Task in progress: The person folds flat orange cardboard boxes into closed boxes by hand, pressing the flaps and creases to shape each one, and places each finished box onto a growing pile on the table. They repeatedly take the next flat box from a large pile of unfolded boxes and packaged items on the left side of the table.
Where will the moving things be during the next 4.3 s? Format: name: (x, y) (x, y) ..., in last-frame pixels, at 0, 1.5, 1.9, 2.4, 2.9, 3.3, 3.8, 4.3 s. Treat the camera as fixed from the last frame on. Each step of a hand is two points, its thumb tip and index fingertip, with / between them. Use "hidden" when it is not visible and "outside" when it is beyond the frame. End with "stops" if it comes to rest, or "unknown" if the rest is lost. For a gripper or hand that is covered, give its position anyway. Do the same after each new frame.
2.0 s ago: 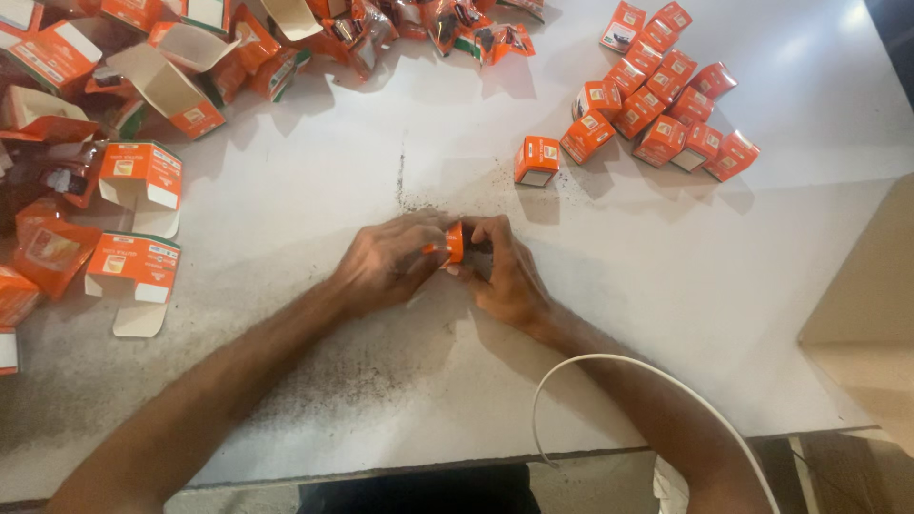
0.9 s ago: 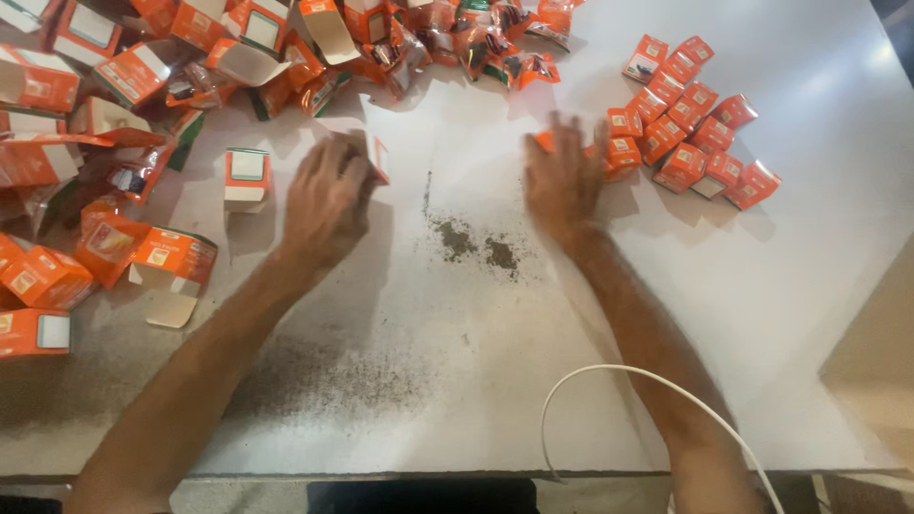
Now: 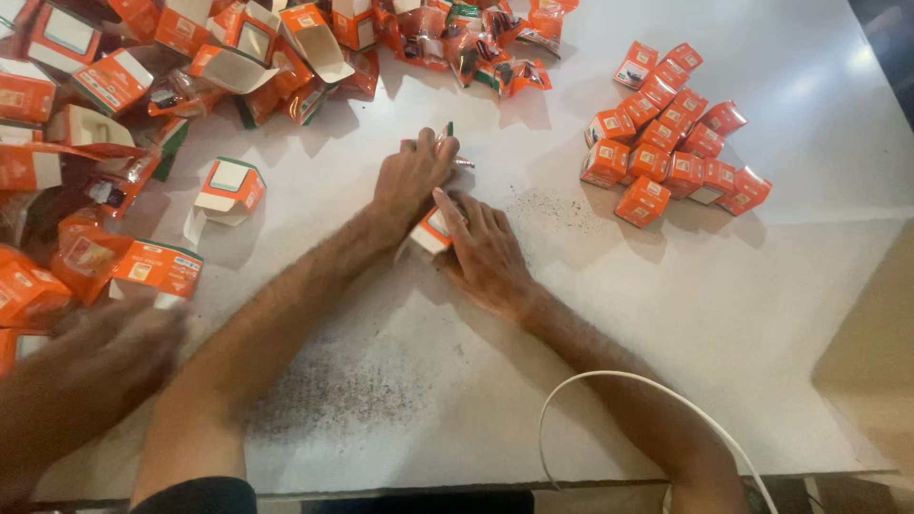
orange cardboard box: (433, 231) (458, 256) (452, 253) (447, 251) (452, 261) (460, 257) (505, 215) (576, 158)
orange cardboard box: (228, 193) (228, 193) (228, 193) (228, 193) (228, 193) (228, 193) (228, 193) (446, 239)
orange plastic packet: (448, 147) (457, 263) (450, 253) (443, 246) hidden hidden hidden hidden
left hand: (453, 166)/(447, 136) (459, 279)/(455, 249) (437, 252)/(446, 242) (424, 230)/(441, 239) (445, 252)/(460, 236) (448, 271)/(451, 258) (345, 214)/(323, 167) (375, 128)/(363, 132)
right hand: (432, 252)/(442, 192) (451, 285)/(454, 231) (447, 285)/(469, 221) (446, 278)/(452, 243) (448, 280)/(457, 253) (446, 278)/(480, 245) (495, 241)/(503, 209) (446, 265)/(458, 210)

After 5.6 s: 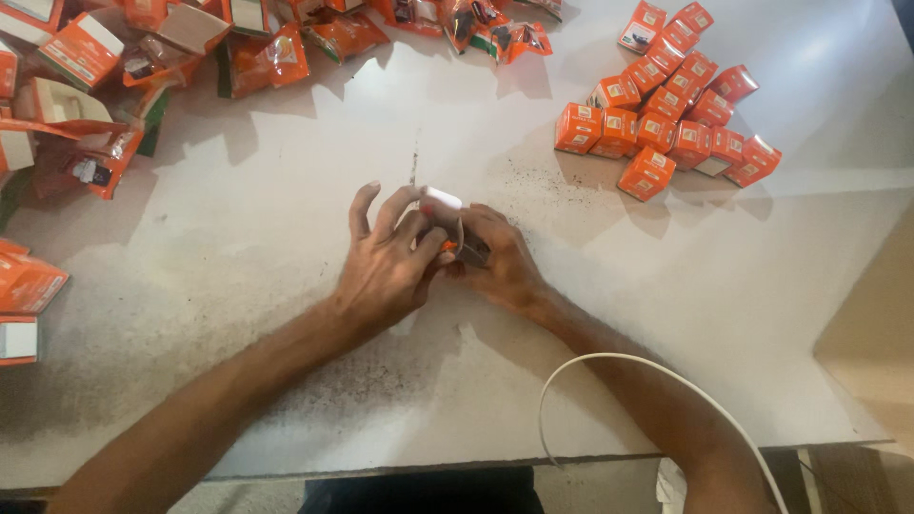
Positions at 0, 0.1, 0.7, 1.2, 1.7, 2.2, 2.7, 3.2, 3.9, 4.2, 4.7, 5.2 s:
orange cardboard box: (454, 231) (459, 232) (441, 226) (442, 230) (454, 233) (476, 204) (572, 132) stops
orange cardboard box: (193, 29) (193, 29) (193, 29) (193, 29) (193, 29) (193, 29) (350, 148) (456, 228) (471, 233) (461, 235) (448, 228) (443, 230)
orange plastic packet: (266, 63) (266, 63) (266, 63) (266, 63) (266, 63) (266, 63) (266, 63) (265, 59) (477, 232) (449, 225) (442, 219) (441, 219)
left hand: (451, 259)/(444, 238) (450, 248)/(445, 234) (442, 219)/(443, 208) (433, 210)/(429, 203) (445, 251)/(443, 235) (412, 235)/(421, 198) (342, 84)/(328, 44) (295, 103)/(293, 31) (470, 244)/(477, 223) (447, 239)/(442, 228) (436, 219)/(422, 183) (445, 227)/(443, 214)
right hand: (442, 270)/(447, 231) (441, 269)/(447, 221) (442, 258)/(449, 215) (439, 256)/(455, 234) (444, 257)/(481, 219) (475, 217)/(489, 172) (452, 245)/(483, 172) (444, 258)/(461, 193) (451, 262)/(460, 224) (443, 261)/(455, 227) (441, 256)/(456, 220) (446, 256)/(455, 217)

